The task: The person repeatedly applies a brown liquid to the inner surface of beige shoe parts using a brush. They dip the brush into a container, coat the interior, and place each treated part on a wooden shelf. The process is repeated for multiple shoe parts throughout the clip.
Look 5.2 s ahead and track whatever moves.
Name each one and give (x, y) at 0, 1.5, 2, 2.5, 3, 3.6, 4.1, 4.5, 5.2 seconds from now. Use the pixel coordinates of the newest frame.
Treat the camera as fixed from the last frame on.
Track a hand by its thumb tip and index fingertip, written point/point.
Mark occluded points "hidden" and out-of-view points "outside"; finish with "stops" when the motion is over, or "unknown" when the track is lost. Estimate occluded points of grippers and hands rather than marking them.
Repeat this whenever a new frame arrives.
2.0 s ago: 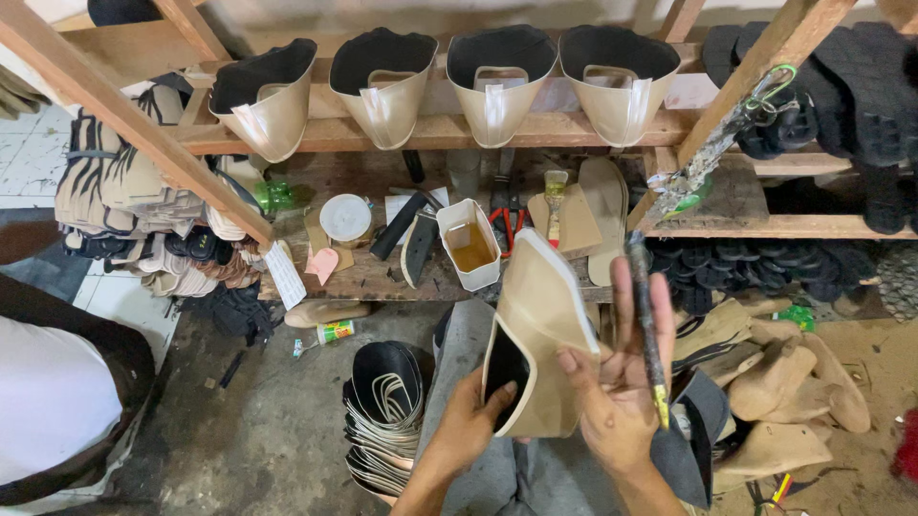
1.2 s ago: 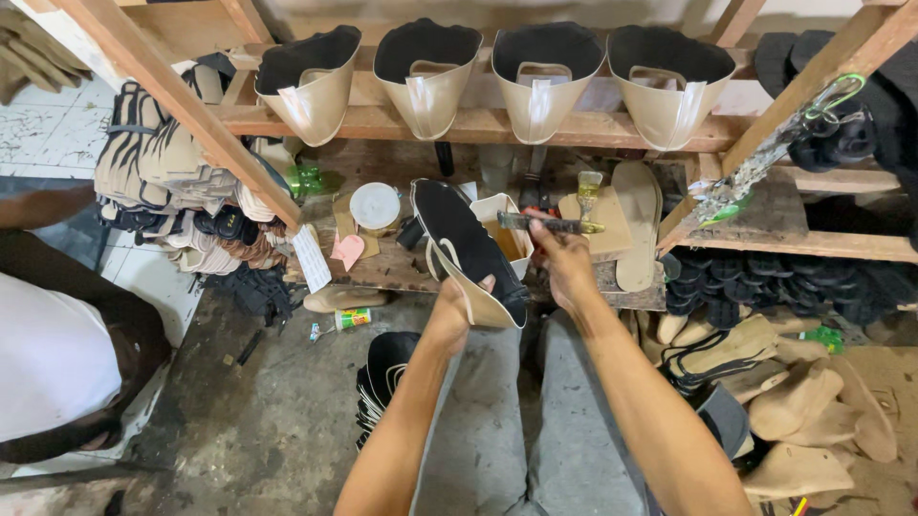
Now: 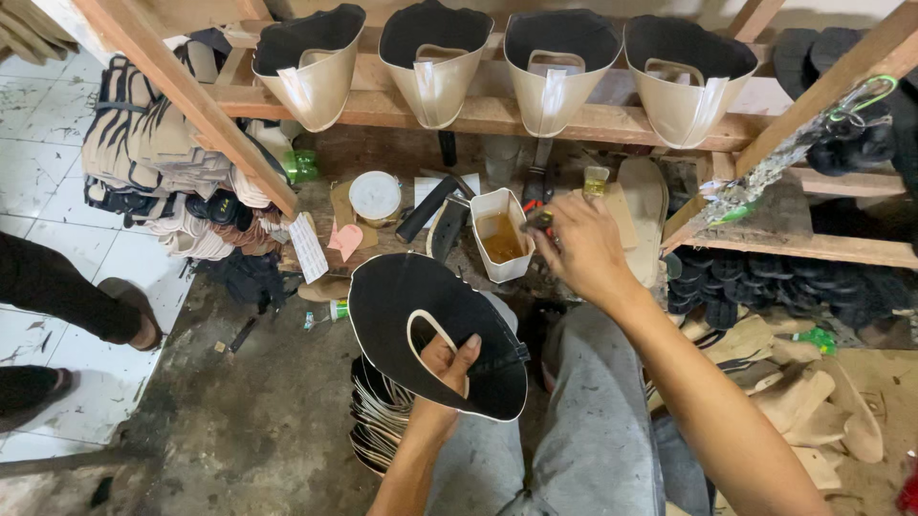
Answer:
glue brush with yellow-tipped handle: (536, 219) (652, 368) (646, 368) (625, 380) (641, 343) (652, 336) (667, 370) (683, 376) (566, 240)
beige shoe upper with black lining: (433, 333) (566, 402) (553, 400) (555, 393) (547, 402) (544, 399) (531, 383) (517, 351) (468, 366)
left hand: (474, 338)/(486, 329) (522, 321)/(538, 303) (521, 313)/(529, 290) (513, 306)/(527, 283) (522, 301)/(524, 278) (520, 298)/(515, 268) (494, 266)/(481, 237) (466, 244)/(446, 218) (483, 359)/(490, 357)
right hand: (533, 236)/(537, 226) (629, 354)/(627, 328) (616, 355)/(625, 335) (615, 378)/(600, 332) (618, 350)/(618, 331) (623, 352)/(619, 337) (632, 392)/(626, 377) (642, 386)/(641, 360) (548, 246)/(547, 233)

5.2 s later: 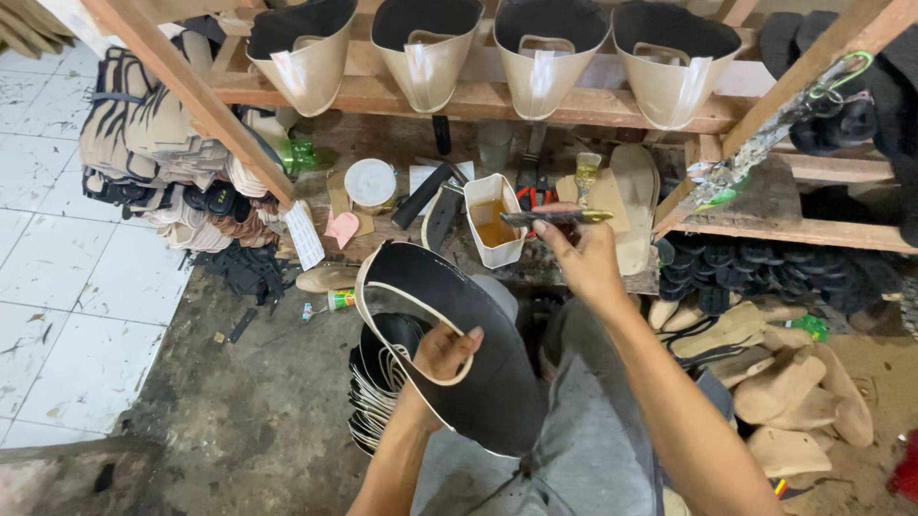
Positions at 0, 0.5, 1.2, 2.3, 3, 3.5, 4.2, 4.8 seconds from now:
glue brush with yellow-tipped handle: (554, 218) (491, 191) (651, 295) (705, 323) (697, 340) (530, 206) (540, 219) (661, 261)
beige shoe upper with black lining: (459, 341) (457, 350) (509, 344) (488, 331) (471, 324) (435, 327) (432, 319) (445, 326)
left hand: (473, 333)/(481, 332) (477, 341)/(485, 331) (531, 334)/(537, 311) (509, 312)/(512, 286) (489, 289)/(488, 274) (469, 314)/(469, 326) (462, 308)/(463, 320) (480, 308)/(484, 325)
right hand: (537, 224)/(536, 211) (494, 209)/(508, 200) (611, 302)/(613, 286) (656, 333)/(652, 319) (646, 348)/(642, 333) (523, 222)/(523, 206) (534, 231)/(548, 220) (622, 272)/(621, 255)

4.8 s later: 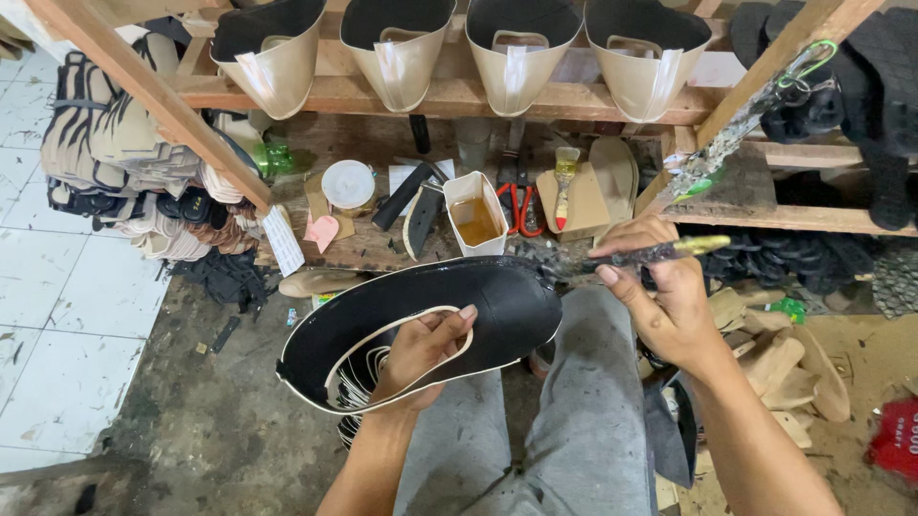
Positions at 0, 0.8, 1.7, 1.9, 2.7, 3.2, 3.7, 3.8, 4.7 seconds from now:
glue brush with yellow-tipped handle: (638, 257) (628, 269) (637, 276) (633, 298) (630, 291) (636, 293) (665, 314) (650, 316) (626, 346)
beige shoe upper with black lining: (427, 330) (447, 359) (480, 360) (478, 352) (506, 343) (499, 334) (487, 307) (495, 309) (481, 284)
left hand: (462, 309)/(467, 326) (463, 311)/(468, 317) (486, 314)/(495, 335) (473, 301)/(481, 312) (525, 298)/(528, 314) (520, 289)/(523, 295) (517, 297)/(523, 280) (524, 286)/(514, 299) (502, 264)/(491, 278)
right hand: (601, 269)/(599, 252) (597, 292)/(594, 278) (601, 292)/(599, 277) (599, 320)/(596, 306) (597, 290)/(600, 274) (596, 296)/(596, 281) (612, 308)/(619, 291) (602, 308)/(611, 292) (589, 339)/(591, 325)

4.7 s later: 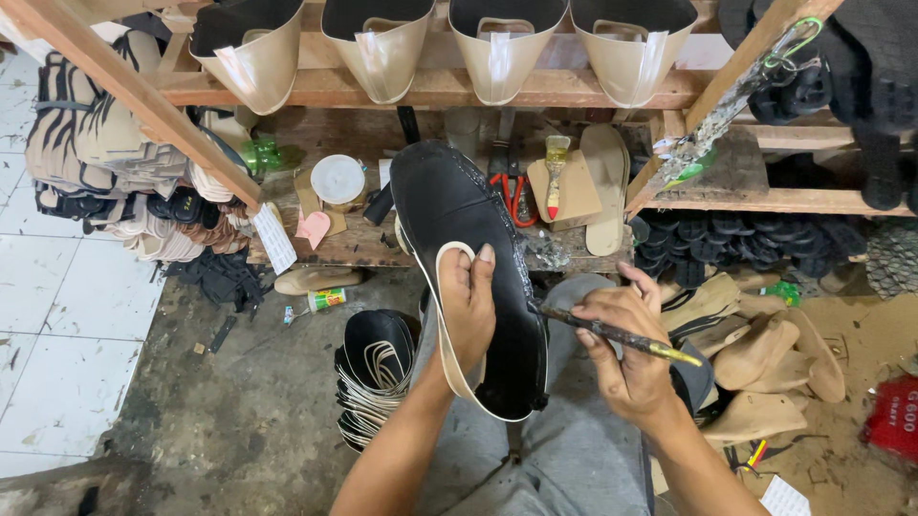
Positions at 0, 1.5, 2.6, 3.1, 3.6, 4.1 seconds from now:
glue brush with yellow-tipped handle: (614, 333) (630, 240) (658, 400) (655, 404) (651, 407) outside
beige shoe upper with black lining: (470, 275) (491, 306) (567, 262) (560, 241) (580, 252) outside
left hand: (490, 255)/(480, 269) (531, 299)/(537, 271) (514, 258)/(479, 213) (526, 270)/(485, 226) (517, 266)/(493, 225) (541, 321)/(537, 277)
right hand: (577, 327)/(579, 313) (588, 233)/(599, 219) (613, 391)/(616, 340) (634, 392)/(617, 360) (625, 405)/(615, 350) (887, 399)/outside

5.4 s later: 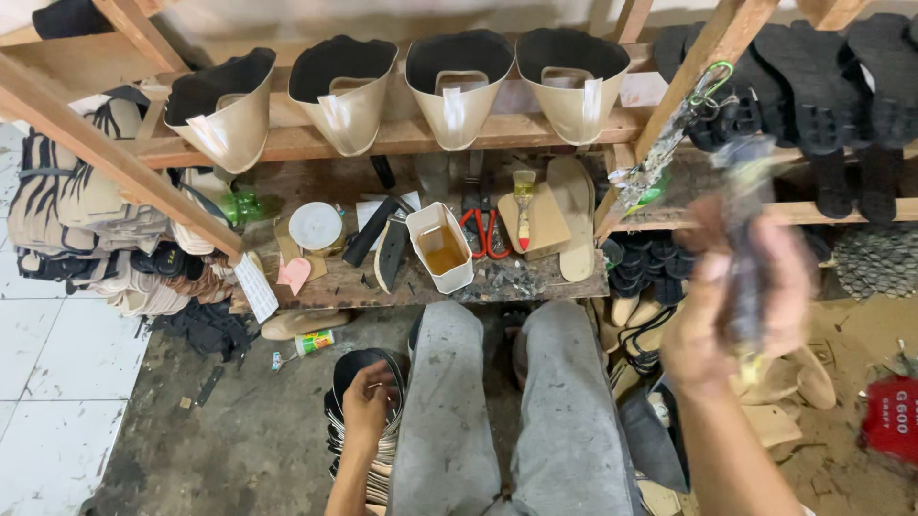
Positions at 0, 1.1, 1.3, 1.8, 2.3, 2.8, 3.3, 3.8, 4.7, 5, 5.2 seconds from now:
glue brush with yellow-tipped handle: (746, 265) (550, 286) (557, 280) (660, 269) (521, 212) (426, 238) (458, 229) (528, 284) (521, 329) (509, 343) (521, 341)
beige shoe upper with black lining: (367, 384) (364, 363) (314, 380) (542, 291) (387, 345) (355, 354) (355, 316) (369, 278) (465, 400) (475, 403) (475, 404)
left hand: (385, 382)/(387, 360) (364, 373)/(357, 380) (294, 411)/(301, 406) (405, 345)/(449, 330) (433, 343)/(443, 342) (420, 334)/(427, 328) (410, 331)/(422, 321) (448, 328)/(460, 317) (441, 322)/(448, 311) (439, 316)/(446, 303) (433, 320)/(436, 310)
right hand: (724, 266)/(761, 237) (534, 275)/(544, 249) (542, 276)/(555, 249) (577, 297)/(671, 235) (506, 216)/(502, 217) (425, 255)/(426, 241) (456, 249)/(475, 239) (498, 292)/(497, 271) (535, 330)/(498, 304) (520, 333)/(484, 304) (527, 345)/(488, 310)

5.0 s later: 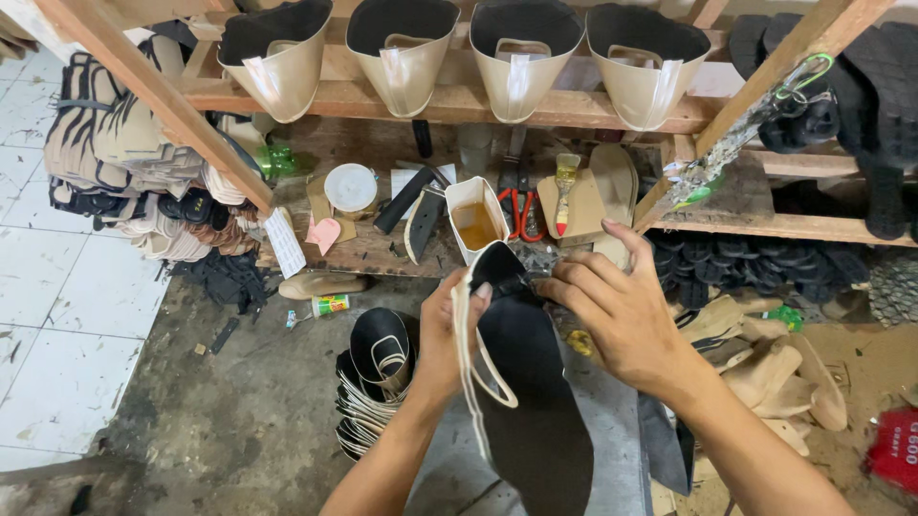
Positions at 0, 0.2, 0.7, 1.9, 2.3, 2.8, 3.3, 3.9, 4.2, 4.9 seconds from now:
glue brush with yellow-tipped handle: (564, 324) (578, 324) (572, 312) (472, 210) (498, 206) (586, 229) (603, 242) (632, 276) (632, 285) (655, 257)
beige shoe upper with black lining: (522, 380) (522, 381) (517, 377) (483, 424) (441, 388) (495, 329) (504, 326) (462, 315) (455, 314) (404, 301)
left hand: (487, 290)/(493, 277) (479, 293)/(481, 283) (495, 299)/(484, 270) (512, 457)/(526, 399) (455, 382)/(463, 352) (522, 328)/(518, 287) (529, 325)/(524, 281) (490, 300)/(479, 269) (478, 295)/(464, 265) (429, 279)/(430, 269)
right hand: (575, 315)/(544, 281) (581, 328)/(549, 288) (564, 309)/(554, 284) (472, 230)/(474, 216) (498, 224)/(508, 213) (558, 244)/(559, 225) (576, 258)/(574, 243) (595, 288)/(596, 272) (589, 290)/(592, 276) (597, 268)/(594, 253)

